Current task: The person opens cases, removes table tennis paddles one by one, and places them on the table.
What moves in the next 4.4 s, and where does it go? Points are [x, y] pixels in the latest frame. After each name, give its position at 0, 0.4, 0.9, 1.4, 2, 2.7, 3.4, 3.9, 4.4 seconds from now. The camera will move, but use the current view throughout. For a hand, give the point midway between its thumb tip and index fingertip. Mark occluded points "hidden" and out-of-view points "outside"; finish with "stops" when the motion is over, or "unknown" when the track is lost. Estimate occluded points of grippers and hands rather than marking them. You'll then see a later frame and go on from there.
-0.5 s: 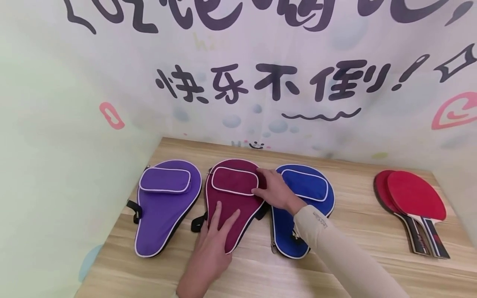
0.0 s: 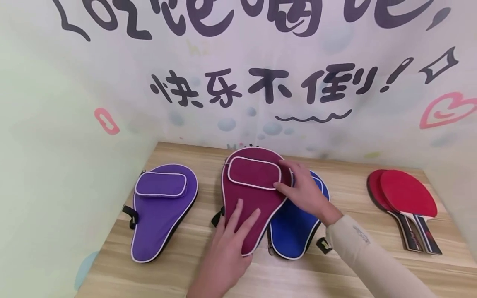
maroon paddle case: [252, 195] [290, 209] [299, 218] [302, 223] [303, 224] [301, 225] stops
left hand: [255, 232] [296, 254] [309, 264] [302, 218] [308, 229] [306, 233] stops
right hand: [276, 172] [314, 186] [324, 198] [324, 199] [308, 173] [274, 177] [270, 181] stops

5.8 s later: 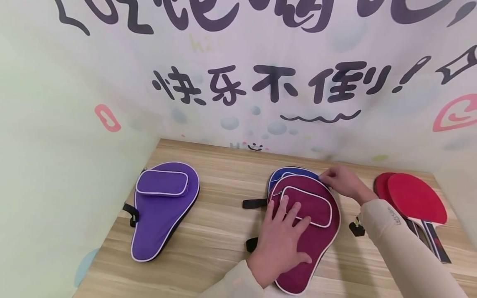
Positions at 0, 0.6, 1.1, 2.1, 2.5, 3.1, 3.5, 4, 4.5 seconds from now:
maroon paddle case: [303, 225] [302, 225] [298, 215] [292, 208] stops
left hand: [310, 238] [307, 232] [301, 220] [295, 208] [296, 208] [297, 209] [297, 209] [307, 211] [302, 201]
right hand: [318, 180] [328, 187] [339, 209] [292, 275] [275, 273] [267, 269] [307, 238] [326, 178] [316, 190]

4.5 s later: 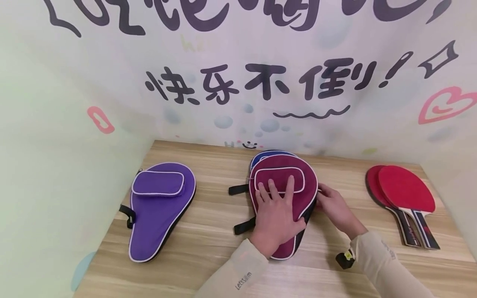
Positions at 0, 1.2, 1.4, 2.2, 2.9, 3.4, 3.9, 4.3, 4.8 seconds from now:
maroon paddle case: [285, 200] [250, 208] [250, 209] [249, 211] [250, 212] hidden hidden hidden hidden
red paddle with purple handle: hidden [286, 193] [286, 193] [285, 193] [294, 193] [352, 180] [350, 185] stops
left hand: [296, 196] [224, 198] [220, 202] [218, 210] [219, 212] unknown
right hand: [310, 185] [307, 189] [312, 187] [282, 229] [312, 220] [354, 207] [352, 210] stops

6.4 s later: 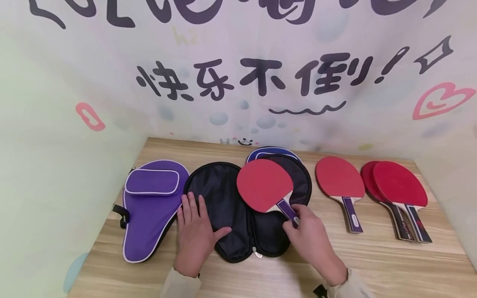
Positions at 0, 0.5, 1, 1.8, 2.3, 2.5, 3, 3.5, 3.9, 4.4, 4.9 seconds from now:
maroon paddle case: hidden hidden hidden [249, 209] [249, 209] [249, 209] [249, 208] [254, 204] [272, 197] [276, 199] [276, 201]
red paddle with purple handle: [268, 190] [313, 165] [346, 177] [349, 181] stops
right hand: [287, 216] [326, 196] [352, 201] [358, 205] [325, 184] [312, 183] [308, 184] [309, 185] [310, 185] [309, 183] [305, 185]

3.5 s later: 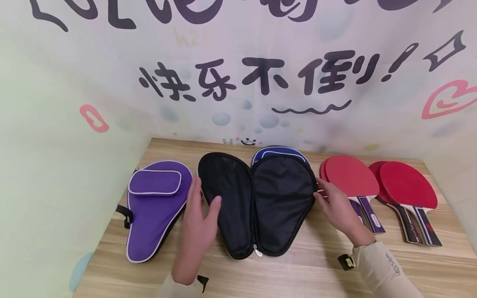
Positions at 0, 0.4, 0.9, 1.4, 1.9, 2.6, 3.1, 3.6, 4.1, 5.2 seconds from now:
maroon paddle case: [256, 205] [274, 199] [279, 201] [278, 202] [267, 202] stops
purple paddle case: [157, 205] [157, 205] [157, 205] [157, 205] [157, 205] [157, 201] [157, 200] [157, 200] [159, 198] [225, 184]
left hand: [211, 186] [270, 208] [284, 224] [281, 229] [222, 203] [150, 216] [143, 221] [146, 220] [148, 218] [219, 206]
right hand: [313, 186] [314, 186] [313, 184] [309, 186] [282, 173] [198, 171] [186, 175] [185, 179] [186, 178] [258, 163]

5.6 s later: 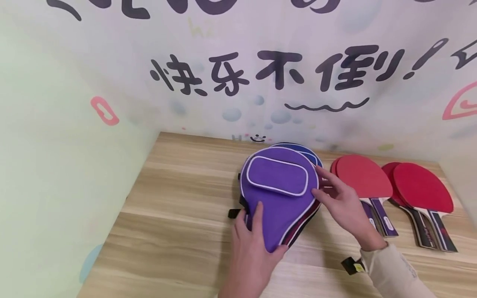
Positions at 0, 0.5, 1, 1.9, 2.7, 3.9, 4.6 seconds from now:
purple paddle case: [277, 198] [293, 212] stops
left hand: [271, 222] [292, 238] [288, 220] [301, 217] stops
right hand: [311, 178] [326, 191] [327, 181] [271, 162] [259, 178] [286, 160] [319, 174]

